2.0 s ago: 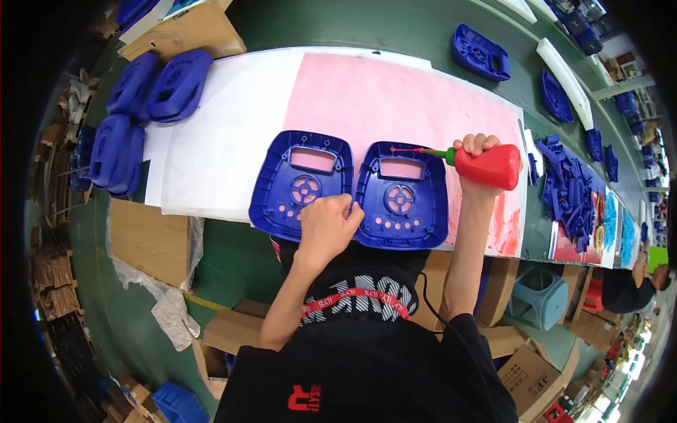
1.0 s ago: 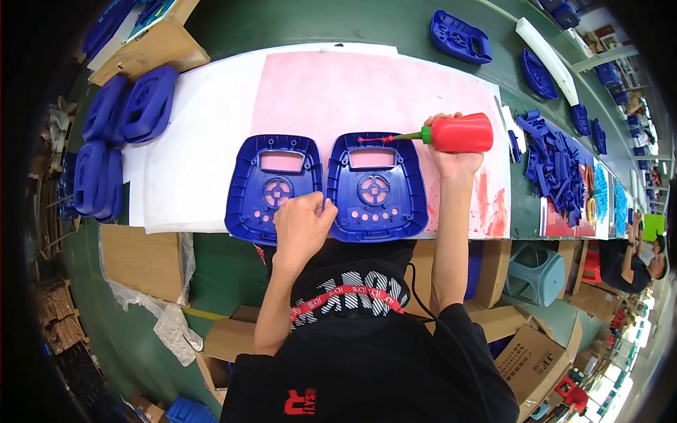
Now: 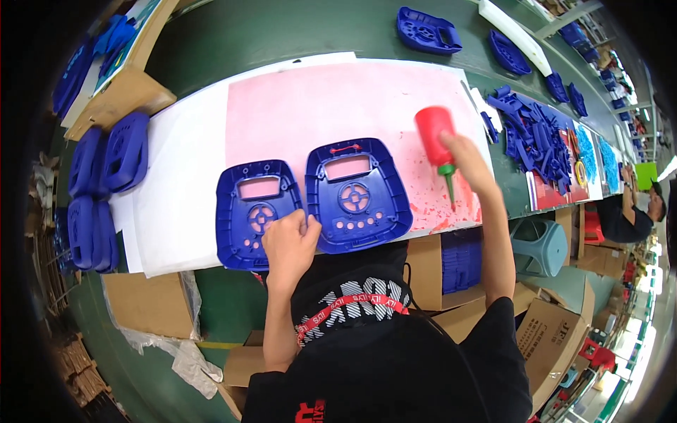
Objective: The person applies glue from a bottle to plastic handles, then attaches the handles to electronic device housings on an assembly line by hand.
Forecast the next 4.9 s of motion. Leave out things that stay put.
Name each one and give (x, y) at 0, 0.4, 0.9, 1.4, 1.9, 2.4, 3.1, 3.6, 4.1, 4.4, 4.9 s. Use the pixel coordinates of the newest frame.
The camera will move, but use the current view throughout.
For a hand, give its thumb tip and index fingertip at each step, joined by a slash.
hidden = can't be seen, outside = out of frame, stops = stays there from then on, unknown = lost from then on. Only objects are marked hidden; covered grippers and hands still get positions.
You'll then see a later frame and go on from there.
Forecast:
red glue bottle with green nozzle: (437, 139) (448, 151) stops
blue plastic device housing: (357, 196) (357, 196) (357, 196) (357, 196) (357, 196) (357, 196) (357, 196) (357, 196) (358, 195) (345, 76) (317, 12)
blue plastic device housing: (259, 215) (259, 215) (259, 215) (259, 215) (259, 215) (259, 215) (259, 215) (259, 215) (259, 215) (286, 208) (330, 212)
small blue plastic handle: hidden (493, 121) (482, 101) (361, 112) (365, 103) (339, 150) (340, 152) (334, 153) (347, 151) (349, 50) (350, 7)
left hand: (313, 218)/(302, 234) (314, 216)/(302, 233) (314, 218)/(304, 233) (318, 218)/(307, 231) (319, 217)/(307, 231) (323, 215)/(313, 230) (320, 219)/(308, 236) (320, 217)/(309, 232) (321, 211)/(312, 225) (348, 204)/(341, 220) (288, 217)/(281, 208)
right hand: (444, 132)/(440, 147) (489, 121)/(494, 119) (479, 111)/(487, 91) (366, 118)/(370, 105) (368, 116)/(362, 99) (357, 154)/(344, 142) (355, 156)/(345, 146) (337, 164)/(332, 114) (398, 169)/(412, 171) (395, 66)/(403, 84) (421, 111)/(445, 92)

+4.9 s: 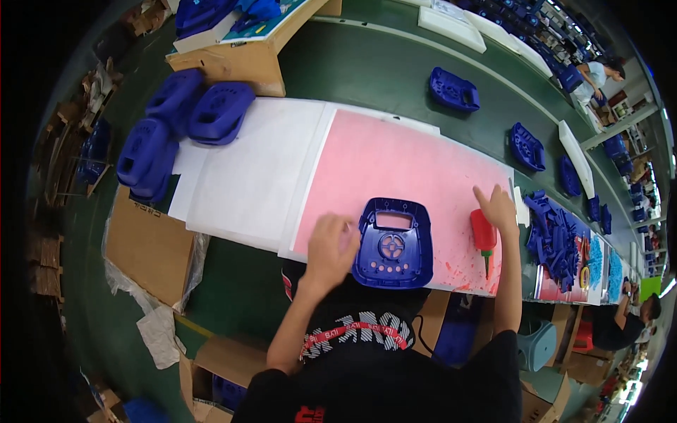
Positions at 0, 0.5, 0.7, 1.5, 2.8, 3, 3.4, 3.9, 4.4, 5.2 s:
red glue bottle with green nozzle: (483, 232) (492, 227) (513, 219) (455, 206) (466, 219) (468, 221) (463, 215) (552, 201) (477, 211) (469, 231)
left hand: (358, 235)/(355, 226) (371, 227)/(375, 208) (373, 228)/(376, 210) (373, 227)/(373, 216) (370, 228)/(372, 214) (370, 227)/(372, 215) (368, 226)/(372, 214) (366, 227)/(368, 215) (363, 226)/(365, 214) (361, 225)/(363, 214)
right hand: (474, 193)/(495, 183) (483, 229)/(496, 211) (520, 238)/(517, 182) (487, 200)/(470, 187) (502, 213)/(477, 205) (504, 215)/(478, 206) (494, 212)/(474, 202) (566, 224)/(563, 193) (475, 231)/(492, 195) (529, 229)/(537, 228)

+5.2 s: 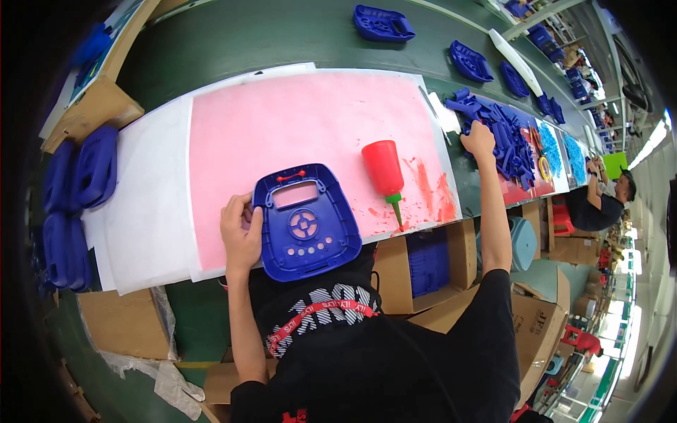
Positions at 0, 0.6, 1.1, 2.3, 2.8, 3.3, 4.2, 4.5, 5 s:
blue plastic device housing: (305, 222) (261, 237) (241, 243) (237, 242) (241, 244) (250, 248) (267, 170) (269, 51) (270, 31)
blue plastic device housing: hidden hidden hidden hidden hidden hidden (96, 180) (96, 180) (132, 178)
blue plastic device housing: (95, 165) (95, 165) (95, 165) (95, 165) (95, 165) (95, 165) (95, 165) (93, 163) (127, 162)
small blue plastic handle: (469, 127) (356, 123) (305, 141) (284, 177) (286, 176) (284, 177) (261, 126) (291, 32) (298, 23)
left hand: (259, 210)/(256, 197) (266, 208)/(261, 194) (269, 208)/(265, 193) (269, 206)/(266, 192) (271, 205)/(268, 191) (270, 207)/(267, 193) (173, 159)/(168, 153) (124, 182)/(94, 163) (172, 181)/(139, 153)
right hand: (462, 134)/(472, 131) (362, 132)/(376, 119) (318, 145)/(297, 138) (307, 181)/(291, 168) (313, 181)/(290, 166) (303, 188)/(308, 133) (325, 141)/(326, 140) (318, 59)/(318, 61) (247, 171)/(243, 147)

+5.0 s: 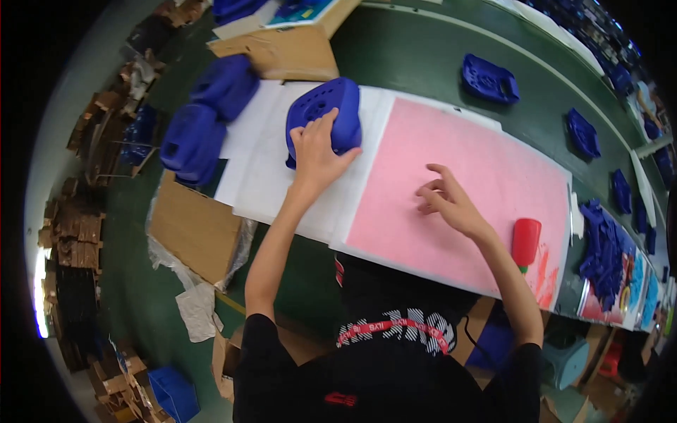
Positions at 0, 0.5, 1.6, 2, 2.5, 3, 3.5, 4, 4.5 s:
blue plastic device housing: (326, 133) (451, 240) (461, 241) stops
blue plastic device housing: (323, 116) (426, 217) (372, 215) (376, 211) stops
left hand: (355, 157)/(337, 117) (445, 264)/(430, 180) (420, 207)/(416, 203) (434, 218)/(428, 210) (437, 223)/(427, 215) (434, 218)/(425, 217) (434, 216)/(425, 217) (396, 294)/(386, 299) (356, 268)/(347, 278)
right hand: (428, 189)/(428, 167) (466, 269)/(471, 245) outside outside (502, 413)/(500, 418) (491, 397)/(491, 401) (478, 389)/(480, 392) (439, 340)/(443, 338) (459, 300)/(462, 317)

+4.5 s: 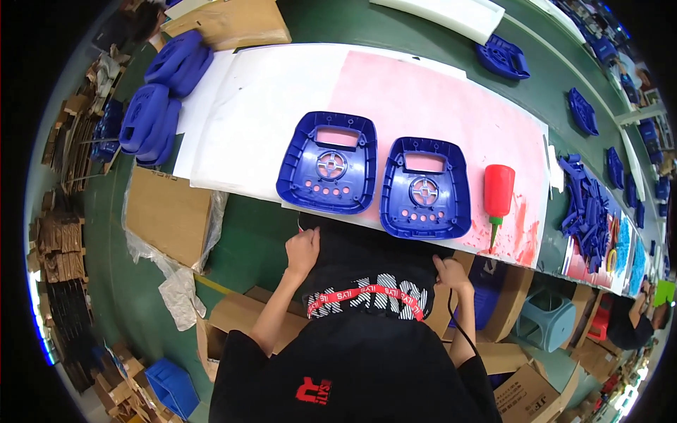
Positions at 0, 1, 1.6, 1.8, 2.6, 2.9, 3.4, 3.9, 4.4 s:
red glue bottle with green nozzle: (498, 192) (498, 192) (498, 192) (498, 192) (499, 189) (566, 187) (505, 153) (493, 156) (493, 155)
left hand: (319, 229)/(311, 239) (350, 249)/(348, 249) (384, 172)/(365, 175) (382, 177)/(367, 179) (393, 178)/(374, 195) (393, 176)/(373, 195) (399, 176)/(381, 193) stops
right hand: (433, 257)/(438, 275) (504, 243)/(505, 253) (479, 200)/(502, 205) (478, 201)/(500, 209) (486, 201)/(495, 212) (565, 198)/(546, 178) (501, 164)/(493, 139) (491, 155)/(481, 150) (490, 152)/(481, 150)

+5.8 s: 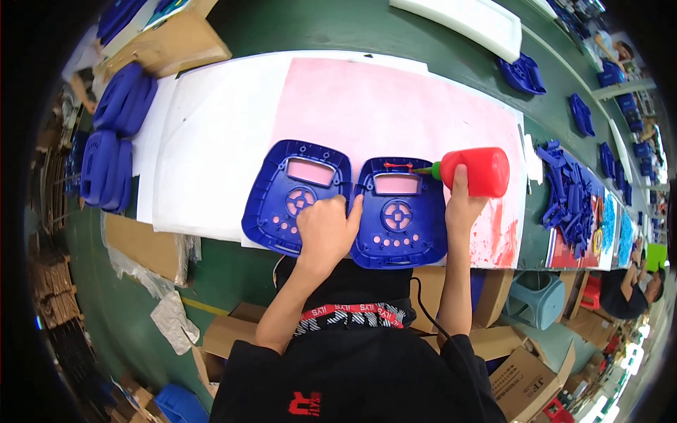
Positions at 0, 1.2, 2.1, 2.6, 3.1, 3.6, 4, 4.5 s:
red glue bottle with green nozzle: (473, 172) (492, 186) stops
small blue plastic handle: hidden (538, 137) (522, 146) (417, 144) (395, 166) (389, 167) (392, 166) (396, 165)
left hand: (362, 199)/(342, 215) (347, 195)/(321, 209) (360, 200)/(340, 213) (366, 202)/(347, 216) (364, 203)/(345, 217) (359, 201)/(340, 217) (357, 200)/(337, 215) (355, 193)/(331, 209)
right hand: (464, 164)/(466, 159) (529, 137)/(531, 144) (532, 174)/(514, 131) (426, 158)/(423, 131) (406, 176)/(397, 150) (402, 178)/(390, 154) (390, 188)/(398, 141) (427, 198)/(441, 204)

